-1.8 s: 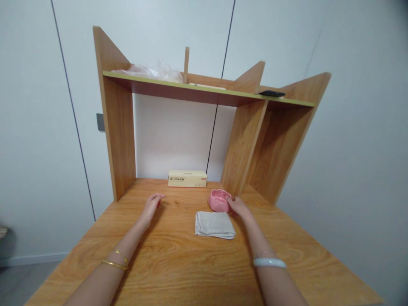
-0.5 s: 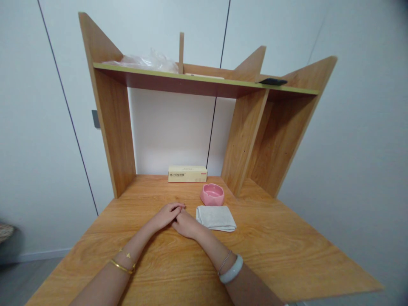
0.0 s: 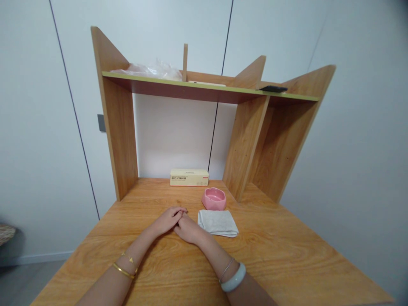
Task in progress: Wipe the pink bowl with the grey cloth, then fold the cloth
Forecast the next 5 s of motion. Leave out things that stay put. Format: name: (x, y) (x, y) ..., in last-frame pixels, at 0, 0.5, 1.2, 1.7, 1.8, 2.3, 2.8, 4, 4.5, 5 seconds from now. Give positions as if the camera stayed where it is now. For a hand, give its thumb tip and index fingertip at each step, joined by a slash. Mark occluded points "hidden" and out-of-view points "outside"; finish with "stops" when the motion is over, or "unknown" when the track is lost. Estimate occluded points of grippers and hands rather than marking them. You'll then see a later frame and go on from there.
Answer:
left hand: (182, 213)/(188, 213) (182, 214)/(189, 214) (182, 213)/(188, 214) (182, 213)/(188, 213) (182, 212)/(188, 213) (182, 213)/(188, 214) (182, 213)/(188, 214) (182, 212)/(188, 214) (181, 206)/(185, 206) (193, 224)/(190, 232)
right hand: (173, 227)/(167, 216) (174, 227)/(167, 215) (174, 227)/(166, 216) (173, 227)/(167, 215) (173, 227)/(167, 215) (174, 228)/(168, 215) (173, 227)/(168, 215) (174, 227)/(167, 213) (185, 207)/(177, 205) (223, 197)/(224, 200)

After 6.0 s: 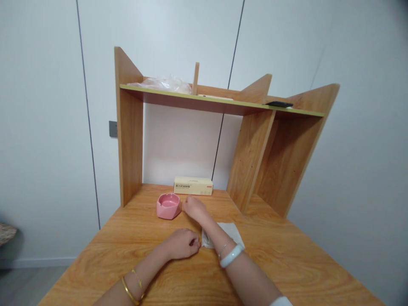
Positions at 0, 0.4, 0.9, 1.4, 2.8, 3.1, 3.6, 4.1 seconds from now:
grey cloth: (225, 234) (220, 238) (192, 234) (168, 227) stops
left hand: (197, 244)/(195, 252) (205, 256)/(202, 263) (214, 275)/(211, 280) (208, 265)/(215, 264) (206, 256)/(206, 261) stops
right hand: (185, 203)/(187, 201) (214, 229)/(214, 233) (179, 228)/(181, 224) (162, 216)/(158, 210) (207, 220)/(202, 210) stops

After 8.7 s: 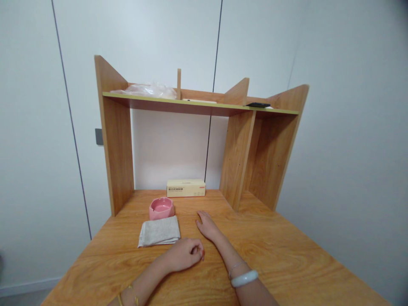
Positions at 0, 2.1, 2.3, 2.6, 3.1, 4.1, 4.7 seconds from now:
pink bowl: (162, 209) (162, 209) (162, 209) (162, 210) (169, 209) (179, 216) (180, 216)
grey cloth: (159, 231) (189, 227) (192, 225) (191, 223) (218, 193) (201, 214) (201, 215)
left hand: (198, 255)/(202, 261) (154, 203)/(148, 199) unknown
right hand: (198, 221)/(196, 212) (204, 217)/(202, 217) (204, 221)/(204, 214) (199, 214)/(197, 213) (222, 196)/(221, 190) (189, 213)/(196, 204) (190, 213)/(198, 201)

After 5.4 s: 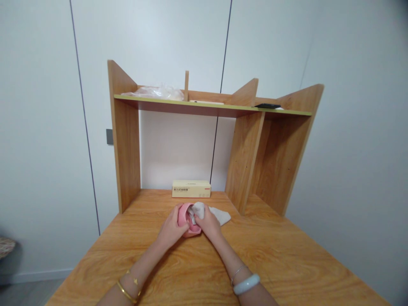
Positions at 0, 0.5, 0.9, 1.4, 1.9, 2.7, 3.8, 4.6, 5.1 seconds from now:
grey cloth: (208, 214) (216, 209) (211, 212) (211, 210) (209, 212) (211, 214) (215, 210) (209, 213) (216, 208)
left hand: (186, 224)/(186, 206) (190, 230)/(191, 208) (191, 228)/(189, 206) (192, 227)/(189, 206) (189, 227)/(182, 204) (190, 229)/(184, 201) (196, 233)/(194, 206) (195, 231)/(182, 204) (194, 236)/(189, 206)

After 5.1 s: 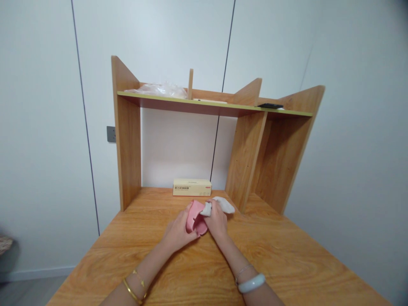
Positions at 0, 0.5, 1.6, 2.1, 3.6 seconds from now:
left hand: (197, 233)/(191, 203) (199, 230)/(194, 205) (202, 229)/(193, 202) (196, 226)/(186, 200) (196, 222)/(188, 201)
right hand: (205, 211)/(206, 203) (202, 213)/(204, 210) (205, 210)/(205, 206) (203, 212)/(203, 211) (204, 212)/(206, 210)

